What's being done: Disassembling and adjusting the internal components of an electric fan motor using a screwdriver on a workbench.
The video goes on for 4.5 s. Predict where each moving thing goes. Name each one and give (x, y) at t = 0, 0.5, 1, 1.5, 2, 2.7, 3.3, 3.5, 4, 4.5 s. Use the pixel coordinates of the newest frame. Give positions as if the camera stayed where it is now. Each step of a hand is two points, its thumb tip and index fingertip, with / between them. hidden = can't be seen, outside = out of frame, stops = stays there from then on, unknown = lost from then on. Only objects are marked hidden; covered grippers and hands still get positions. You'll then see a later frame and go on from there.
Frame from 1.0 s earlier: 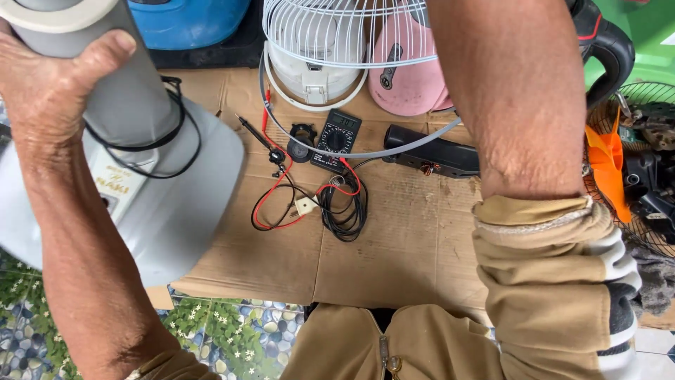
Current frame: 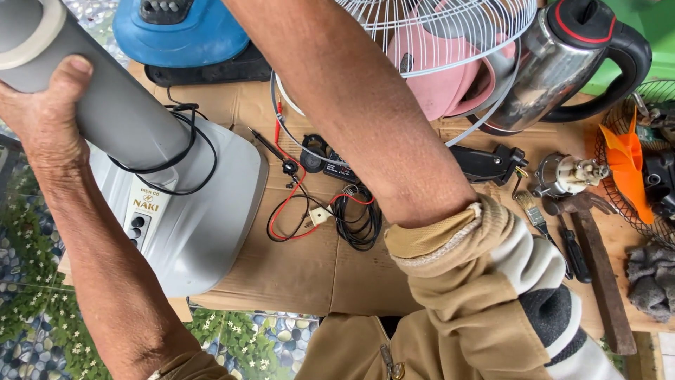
grey pedestal fan: (153, 153) (151, 157) (152, 154) (151, 157) (148, 158) (184, 121) (183, 126) (189, 131) (186, 128) (176, 126)
small clear-handled screwdriver: hidden hidden hidden hidden (443, 169) (478, 183) (469, 223) (475, 237) (475, 232) (475, 230)
left hand: (83, 60)/(19, 28) (76, 61)/(26, 31) (59, 61)/outside (93, 90)/(4, 53) (95, 88)/(14, 93) (145, 48)/(79, 24) (147, 82)/(74, 62) (164, 99)/(95, 78) (164, 104)/(116, 94) (120, 107)/(115, 122)
right hand: (469, 44)/(466, 64) (446, 44)/(439, 66) unknown

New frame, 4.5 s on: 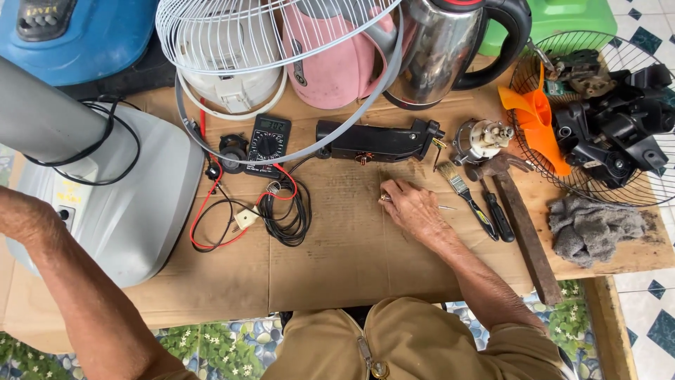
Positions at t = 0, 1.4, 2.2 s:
left hand: outside (51, 99)/(46, 105) (48, 94)/outside

